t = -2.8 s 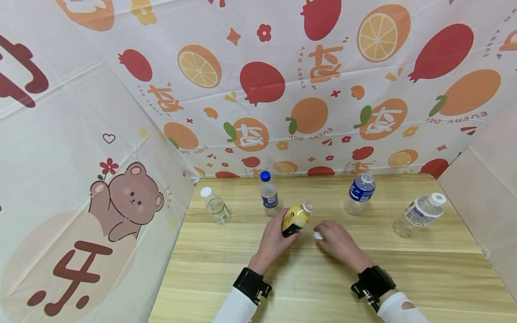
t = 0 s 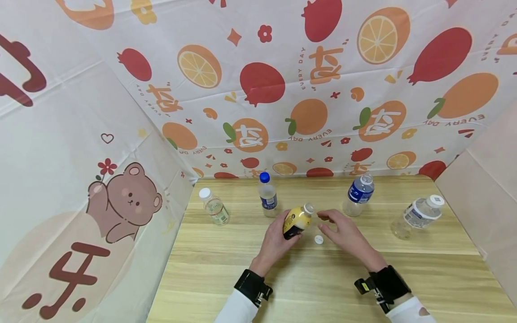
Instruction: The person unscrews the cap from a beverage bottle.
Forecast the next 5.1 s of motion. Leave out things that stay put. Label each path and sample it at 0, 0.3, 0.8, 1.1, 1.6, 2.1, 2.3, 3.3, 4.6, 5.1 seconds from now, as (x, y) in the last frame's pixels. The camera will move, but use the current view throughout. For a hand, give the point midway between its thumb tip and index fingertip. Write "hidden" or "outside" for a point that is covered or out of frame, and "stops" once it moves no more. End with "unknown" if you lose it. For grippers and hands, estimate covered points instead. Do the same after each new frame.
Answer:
yellow juice bottle with black label: (296, 223) (297, 224) (300, 223) (301, 223) (310, 206) (314, 194) stops
left hand: (295, 226) (296, 226) (299, 226) (298, 226) (274, 227) (257, 230) (257, 230) (255, 225) (263, 191) (267, 191)
right hand: (318, 222) (313, 220) (306, 222) (306, 220) (320, 197) (318, 184) (316, 185) (318, 187) (341, 212) (341, 214)

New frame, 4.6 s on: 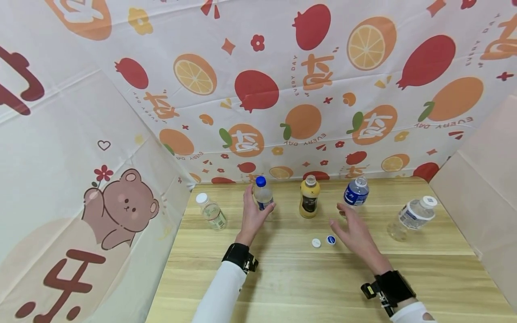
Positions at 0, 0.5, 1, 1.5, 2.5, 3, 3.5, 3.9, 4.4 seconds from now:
small clear bottle with blue label: (263, 197) (264, 197) (267, 200) (280, 211) (298, 228) stops
solid blue bottle cap: (261, 181) (262, 181) (269, 185) (289, 198) (318, 217) (314, 217) stops
left hand: (259, 195) (264, 195) (268, 200) (281, 213) (299, 232) stops
right hand: (336, 215) (337, 217) (336, 215) (327, 213) (313, 219) (311, 220) stops

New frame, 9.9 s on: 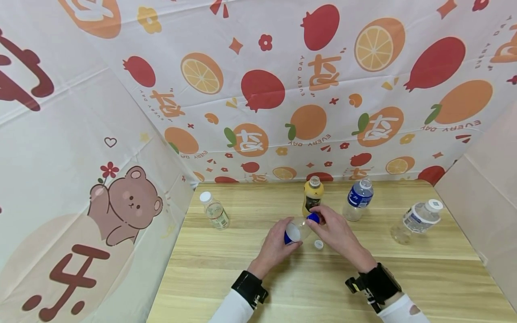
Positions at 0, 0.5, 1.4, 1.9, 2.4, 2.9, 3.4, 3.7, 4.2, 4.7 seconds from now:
small clear bottle with blue label: (295, 231) (295, 230) (296, 230) (295, 230) (295, 230) (294, 230) (288, 228) (283, 225) stops
solid blue bottle cap: (313, 219) (312, 218) (314, 218) (313, 218) (313, 218) (312, 218) (318, 220) (315, 226) (307, 232) (301, 239)
left hand: (296, 234) (296, 234) (296, 233) (295, 234) (295, 234) (295, 233) (287, 231) (283, 229) stops
right hand: (308, 219) (308, 218) (308, 221) (308, 217) (309, 221) (311, 219) (316, 222) (312, 229) (304, 235) (297, 244)

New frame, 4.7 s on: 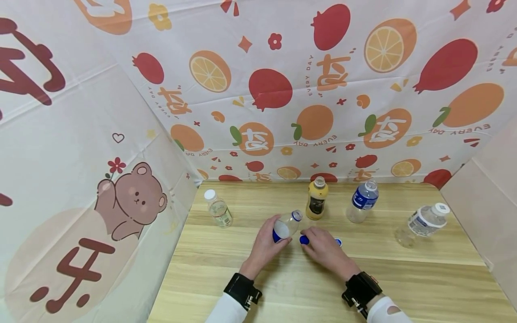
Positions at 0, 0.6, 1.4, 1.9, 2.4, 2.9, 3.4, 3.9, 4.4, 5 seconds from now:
small clear bottle with blue label: (284, 228) (284, 228) (281, 226) (280, 215) (275, 200) (277, 196) (279, 195) (280, 200) stops
left hand: (283, 230) (283, 231) (281, 229) (280, 218) (277, 200) (279, 197) (281, 196) (270, 202) (237, 211) (210, 209)
right hand: (300, 244) (300, 246) (301, 250) (312, 241) (314, 239) (315, 241) (315, 241) (315, 241) (312, 237) (310, 234)

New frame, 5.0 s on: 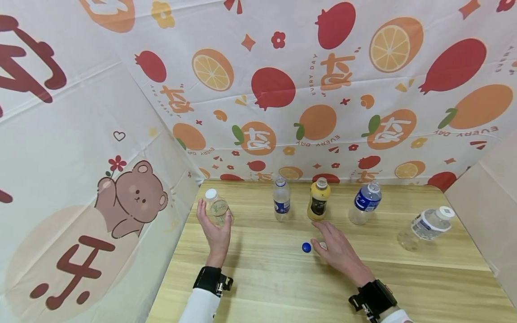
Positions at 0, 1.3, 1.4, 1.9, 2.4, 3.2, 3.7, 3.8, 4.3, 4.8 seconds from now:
clear bottle with green label and white cap: (219, 209) (232, 210) (238, 212) (268, 223) (284, 231) (295, 239) (297, 241) (297, 241) (300, 241) (298, 245)
left hand: (211, 209) (227, 210) (234, 212) (267, 224) (281, 235) (293, 243) (295, 244) (296, 245) (300, 245) (301, 250)
right hand: (311, 235) (311, 235) (311, 235) (309, 229) (305, 226) (308, 227) (309, 232) (309, 232) (313, 229) (307, 234)

